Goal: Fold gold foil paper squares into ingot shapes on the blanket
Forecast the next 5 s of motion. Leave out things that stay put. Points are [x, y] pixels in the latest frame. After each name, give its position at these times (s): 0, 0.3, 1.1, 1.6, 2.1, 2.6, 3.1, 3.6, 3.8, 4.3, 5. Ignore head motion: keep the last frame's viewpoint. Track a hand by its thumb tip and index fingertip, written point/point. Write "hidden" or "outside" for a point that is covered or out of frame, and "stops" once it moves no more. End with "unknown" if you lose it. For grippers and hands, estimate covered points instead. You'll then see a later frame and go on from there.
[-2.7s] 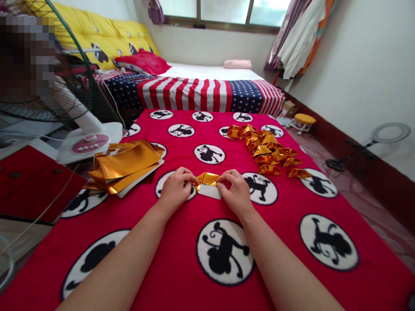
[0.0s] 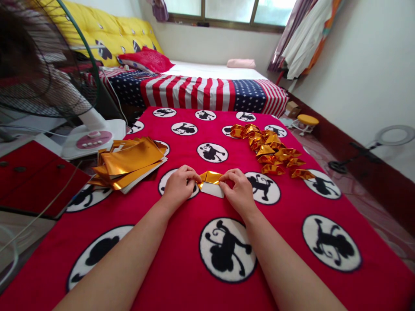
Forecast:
partly folded gold foil paper: [211, 182] [211, 182] [211, 182] [211, 182] [212, 183] [213, 184] [214, 183] [214, 183] [214, 183] [214, 181] [203, 194]
left hand: [194, 179]/[202, 182] [194, 179]/[202, 182] [199, 179]/[202, 181] [204, 183]/[203, 174] [205, 182]/[209, 181] [204, 182]/[208, 184] [209, 189]/[211, 186] [200, 185]/[206, 184] [200, 185]/[206, 185] [199, 184]/[205, 185] [198, 181]/[203, 184]
right hand: [223, 182]/[220, 182] [223, 182]/[220, 182] [223, 182]/[220, 182] [223, 182]/[221, 181] [224, 181]/[220, 182] [228, 189]/[220, 185] [227, 191]/[219, 184] [224, 190]/[220, 186] [224, 190]/[221, 187] [231, 188]/[223, 179] [215, 191]/[213, 180]

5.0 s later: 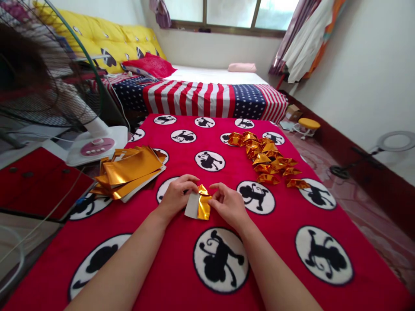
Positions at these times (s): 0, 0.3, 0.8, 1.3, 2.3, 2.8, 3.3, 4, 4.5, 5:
partly folded gold foil paper: [199, 203] [198, 202] [206, 197] [208, 196] [207, 192] [206, 192] [207, 192] [207, 191] [207, 191] [201, 193]
left hand: [194, 190]/[199, 194] [195, 189]/[199, 192] [193, 188]/[202, 186] [208, 213]/[212, 204] [204, 202]/[203, 206] [202, 202]/[202, 207] [202, 202]/[208, 201] [204, 202]/[208, 205] [202, 202]/[207, 203] [189, 198]/[198, 200]
right hand: [211, 200]/[209, 190] [209, 199]/[212, 189] [215, 191]/[219, 185] [224, 205]/[215, 200] [212, 198]/[212, 202] [211, 198]/[211, 200] [211, 198]/[210, 199] [210, 195]/[212, 197] [210, 204]/[206, 203] [215, 200]/[205, 204]

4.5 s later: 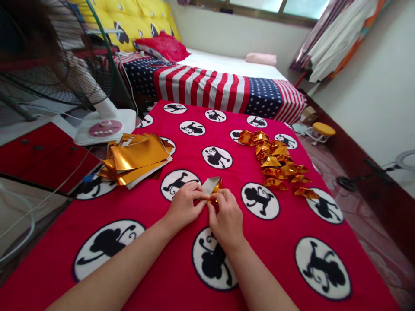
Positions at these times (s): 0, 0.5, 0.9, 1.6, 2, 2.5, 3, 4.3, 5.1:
partly folded gold foil paper: [212, 187] [206, 189] [206, 190] [208, 186] [213, 180] stops
left hand: [205, 198]/[211, 200] [193, 193]/[202, 196] [195, 195]/[204, 199] [200, 194]/[205, 186] [206, 187]/[213, 188] [209, 185]/[213, 187] [211, 184]/[208, 186] [211, 182]/[212, 184] [212, 183]/[214, 177]
right hand: [213, 202]/[210, 200] [219, 198]/[208, 200] [214, 200]/[209, 200] [218, 196]/[211, 195] [221, 188]/[216, 188] [218, 189]/[215, 188] [219, 189]/[215, 188] [216, 189]/[215, 188] [222, 187]/[217, 187]

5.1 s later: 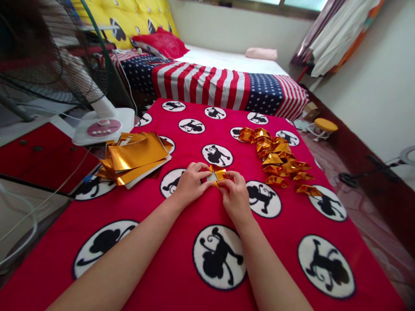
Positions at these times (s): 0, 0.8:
left hand: [213, 182]/[215, 176] [211, 171]/[215, 169]
right hand: [222, 186]/[218, 186] [231, 179]/[222, 179]

